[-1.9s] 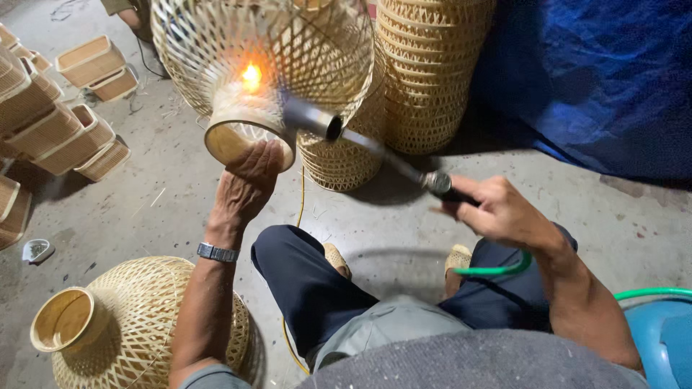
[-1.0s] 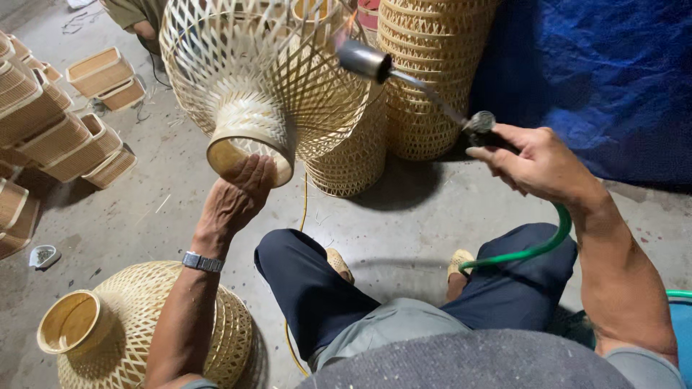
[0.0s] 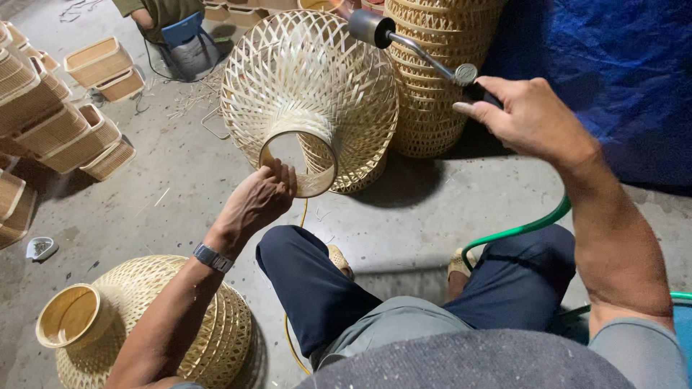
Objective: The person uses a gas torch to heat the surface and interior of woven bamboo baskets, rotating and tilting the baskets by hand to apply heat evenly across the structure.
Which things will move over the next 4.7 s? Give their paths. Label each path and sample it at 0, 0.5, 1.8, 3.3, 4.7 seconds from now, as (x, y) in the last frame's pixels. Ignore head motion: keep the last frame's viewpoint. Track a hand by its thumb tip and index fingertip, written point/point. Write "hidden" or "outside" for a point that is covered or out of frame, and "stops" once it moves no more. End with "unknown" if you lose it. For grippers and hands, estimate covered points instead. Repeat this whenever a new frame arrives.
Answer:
gas torch with green hose: (430, 61) (352, 83) (336, 120) (364, 176) (420, 133)
woven bamboo basket with neck: (308, 99) (352, 120) (342, 149) (203, 109) (269, 117)
left hand: (281, 188)/(286, 165) (314, 203)/(313, 186) (354, 204)/(344, 191) (236, 193)/(209, 167) (179, 177)/(172, 155)
right hand: (463, 106)/(470, 97) (367, 168)/(394, 125) (371, 179)/(377, 172) (421, 216)/(408, 203) (476, 183)/(470, 190)

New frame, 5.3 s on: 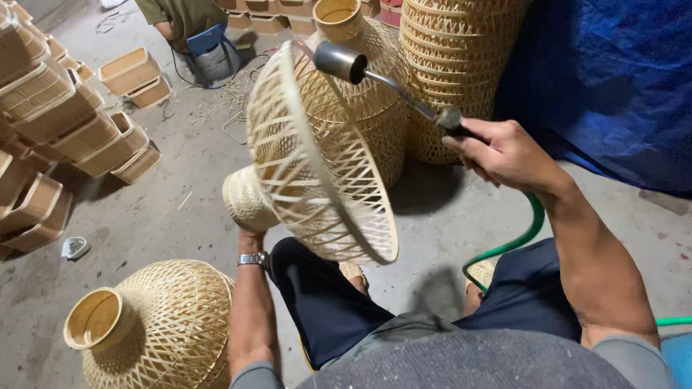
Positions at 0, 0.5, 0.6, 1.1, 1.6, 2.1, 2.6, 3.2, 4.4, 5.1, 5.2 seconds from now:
gas torch with green hose: (409, 97) (431, 106) (433, 104) (465, 86) (480, 84) (376, 140) (420, 127) (418, 154) (397, 170) (376, 154) (369, 178)
woven bamboo basket with neck: (311, 162) (305, 185) (314, 193) (397, 207) (419, 203) (366, 153) (322, 138) (295, 124) (287, 113) (319, 99) (320, 95)
left hand: (241, 191)/(255, 180) (291, 195)/(314, 181) (300, 197)/(325, 183) (307, 232)/(332, 221) (329, 229)/(317, 210) (290, 198)/(267, 175) (259, 198)/(230, 178) (244, 198)/(208, 173) (222, 173)/(199, 156) (220, 151)/(200, 138) (219, 148)/(198, 136)
right hand: (457, 146)/(457, 158) (437, 163)/(455, 170) (437, 165)/(449, 170) (482, 152)/(493, 154) (494, 148)/(507, 147) (424, 190)/(418, 161) (443, 178)/(448, 153) (443, 204)/(453, 182) (431, 207)/(431, 193) (415, 194)/(417, 174) (417, 204)/(416, 182)

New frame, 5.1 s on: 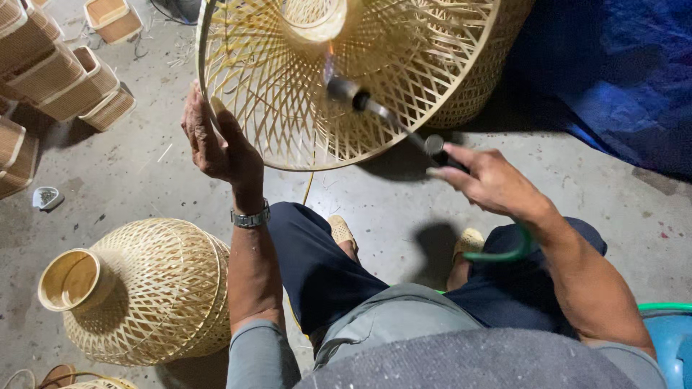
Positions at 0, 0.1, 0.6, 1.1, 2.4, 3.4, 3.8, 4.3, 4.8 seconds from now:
gas torch with green hose: (398, 124) (388, 151) (370, 148) (363, 113) (368, 120) (394, 66) (450, 65) (409, 171) (333, 139)
woven bamboo basket with neck: (341, 54) (342, 50) (363, 45) (372, 54) (345, 66) (344, 84) (335, 77) (330, 59) (348, 62)
left hand: (222, 110)/(199, 93) (221, 106)/(197, 90) (219, 107)/(197, 92) (237, 126)/(225, 106) (240, 127)/(224, 109) (241, 122)/(227, 104) (235, 119)/(222, 103) (226, 116)/(206, 98) (233, 118)/(216, 101)
right hand: (439, 173)/(442, 150) (439, 184)/(439, 160) (425, 194)/(418, 188) (421, 178)/(413, 177) (411, 167)/(411, 139) (422, 138)/(433, 102) (463, 138)/(481, 105) (444, 212)/(448, 186) (396, 180)/(382, 150)

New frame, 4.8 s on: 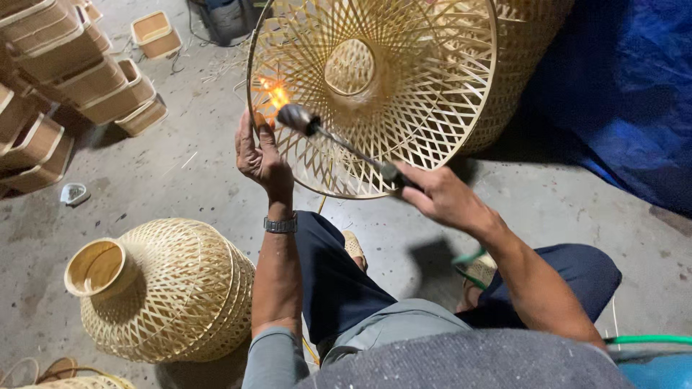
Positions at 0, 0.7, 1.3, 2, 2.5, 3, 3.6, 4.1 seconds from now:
gas torch with green hose: (351, 149) (487, 155) (434, 122) hidden hidden (536, 158) (536, 173) (497, 152)
woven bamboo basket with neck: (370, 81) (61, 162) (145, 251) (150, 248) (133, 261) (143, 269) stops
woven bamboo basket with neck: hidden (387, 61) (387, 61) (387, 61) (387, 61) (387, 61) (369, 47) (348, 13)
left hand: (263, 126)/(249, 110) outside (206, 286)/(219, 269) (108, 238)/(104, 235) (104, 237)/(83, 230) (344, 99)/(341, 82) outside outside
right hand: (408, 191)/(397, 162) (506, 217)/(509, 218) (485, 213)/(487, 215) (504, 217)/(507, 220) (514, 213)/(518, 220) (538, 227)/(539, 222) (536, 238)/(540, 227) (502, 214)/(508, 200)

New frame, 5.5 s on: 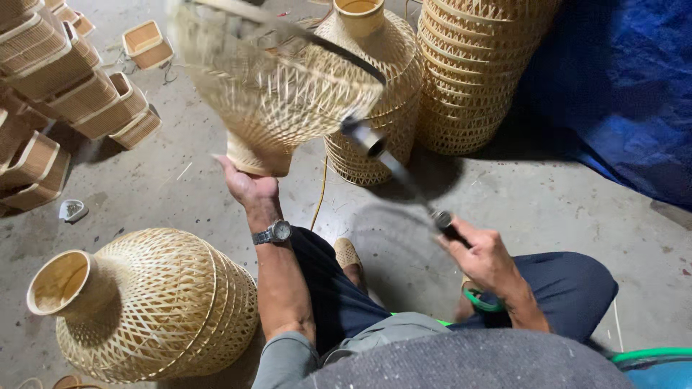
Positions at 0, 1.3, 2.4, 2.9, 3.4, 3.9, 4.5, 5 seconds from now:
gas torch with green hose: (402, 177) (407, 163) (368, 196) (408, 159) (376, 193) (424, 157) (403, 161) (387, 174)
woven bamboo basket with neck: (270, 81) (255, 82) (256, 82) (256, 84) (252, 79) (261, 82) (264, 82) (255, 97)
left hand: (218, 160)/(236, 139) (220, 159)/(228, 140) (225, 155)/(223, 138) (208, 162)/(221, 138) (220, 157)/(224, 135) (220, 156)/(218, 136) (238, 148)/(225, 134) (229, 160)/(232, 146)
right hand: (448, 237)/(447, 218) (431, 227)/(431, 206) (410, 249)/(403, 223) (437, 223)/(435, 217) (418, 246)/(411, 228) (442, 219)/(440, 214) (434, 234)/(428, 213) (432, 230)/(429, 213)

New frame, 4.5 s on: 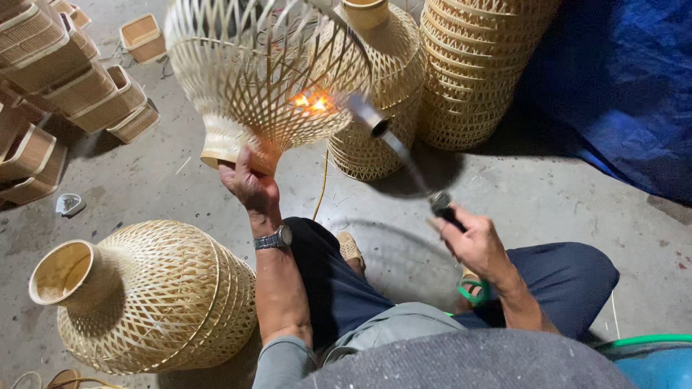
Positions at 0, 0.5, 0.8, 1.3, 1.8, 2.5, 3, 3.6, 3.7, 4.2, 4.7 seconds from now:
gas torch with green hose: (404, 158) (388, 171) (397, 157) (379, 172) (382, 163) (377, 160) (390, 140) (395, 126) (389, 134) (357, 88) (368, 55)
woven bamboo basket with neck: (265, 78) (256, 93) (253, 85) (256, 83) (253, 78) (246, 76) (256, 79) (262, 78) (265, 77) (283, 76) (315, 90)
left hand: (239, 144)/(226, 130) (230, 156)/(233, 142) (261, 158)/(260, 154) (271, 166)/(275, 161) (294, 171)/(296, 161) (282, 180)/(284, 181) (277, 175)/(279, 159) (268, 172)/(267, 154) (268, 174)/(267, 154) (279, 177)/(280, 159) (351, 178)/(340, 151)
right hand: (436, 232)/(430, 210) (433, 227)/(430, 211) (431, 218)/(430, 218) (426, 240)/(414, 222) (436, 214)/(421, 189) (445, 211)/(426, 187) (455, 190)/(438, 168) (465, 168)/(445, 154) (454, 184)/(437, 161) (415, 148)/(408, 125) (371, 130)/(395, 111)

